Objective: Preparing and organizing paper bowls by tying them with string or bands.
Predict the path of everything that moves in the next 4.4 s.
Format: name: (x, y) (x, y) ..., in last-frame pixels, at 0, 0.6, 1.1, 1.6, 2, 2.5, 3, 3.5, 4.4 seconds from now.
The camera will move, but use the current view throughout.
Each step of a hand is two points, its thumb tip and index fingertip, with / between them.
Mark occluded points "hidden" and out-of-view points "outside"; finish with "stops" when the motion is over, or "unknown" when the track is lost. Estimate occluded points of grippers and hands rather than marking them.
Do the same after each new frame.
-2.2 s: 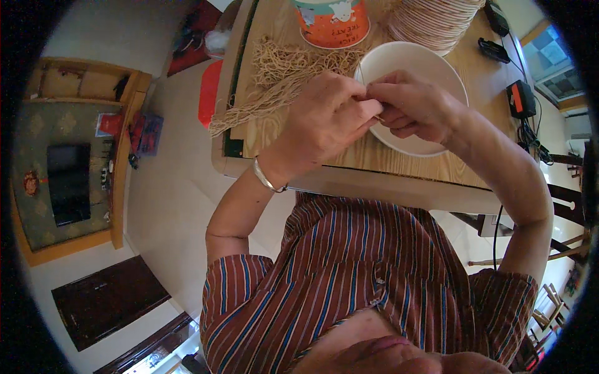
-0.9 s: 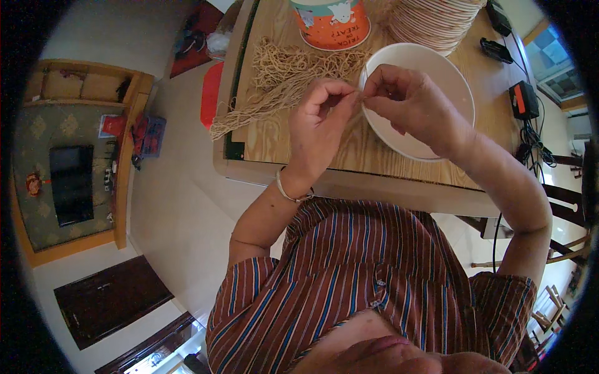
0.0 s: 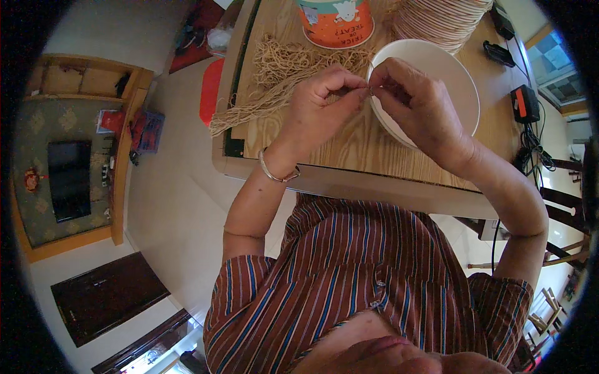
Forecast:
right hand: (381, 94)/(382, 85) (378, 89)/(380, 85) (381, 88)/(380, 80) (386, 94)/(386, 88) (382, 99)/(382, 91) (383, 94)/(386, 86) (382, 92)/(381, 85) (380, 91)/(383, 87) (389, 81)/(384, 88)

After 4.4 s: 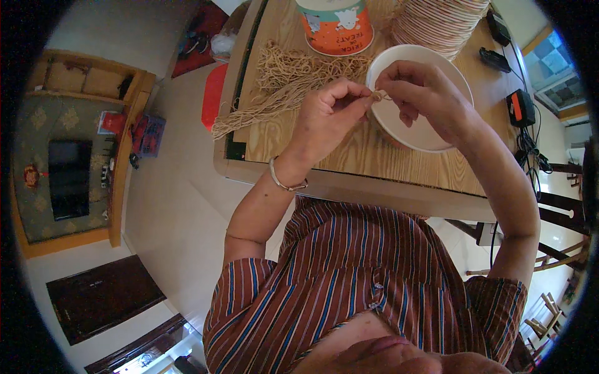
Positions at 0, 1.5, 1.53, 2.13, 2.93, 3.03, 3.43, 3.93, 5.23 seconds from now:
right hand: (386, 86)/(382, 94) (382, 97)/(383, 100) (382, 97)/(383, 100) (381, 96)/(384, 99) (381, 95)/(382, 96) (381, 95)/(382, 96) (385, 95)/(382, 95) (380, 100)/(384, 103) (379, 98)/(380, 99)

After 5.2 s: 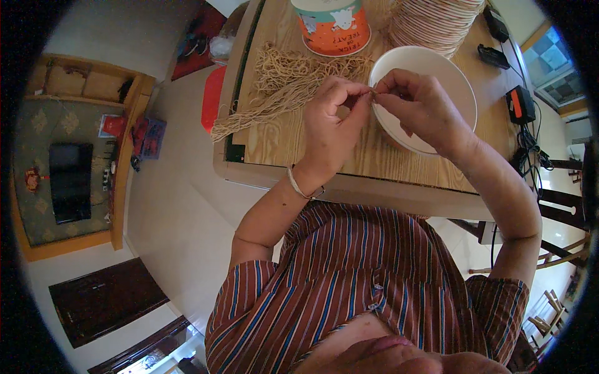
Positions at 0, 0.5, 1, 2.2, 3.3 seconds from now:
piece of tan string: (373, 93) (375, 94) (375, 92) (384, 106) (375, 105)
left hand: (364, 98)/(365, 92) (363, 99)/(367, 90) (366, 104)/(371, 92) (374, 106)/(372, 97) (365, 97)/(369, 93)
right hand: (378, 98)/(378, 99) (380, 99)/(381, 95) (382, 94)/(386, 85) (386, 96)/(385, 106) (384, 107)/(384, 100)

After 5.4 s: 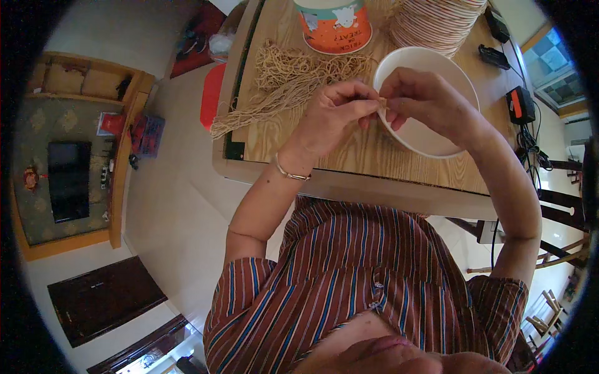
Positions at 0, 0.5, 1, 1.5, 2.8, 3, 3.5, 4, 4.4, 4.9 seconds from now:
right hand: (389, 104)/(386, 107) (389, 105)/(385, 106) (391, 94)/(390, 94) (388, 100)/(389, 99) (392, 110)/(381, 92) (388, 106)/(383, 97) (388, 91)/(395, 107) (391, 100)/(390, 102) (391, 103)/(385, 98) (392, 99)/(392, 96)

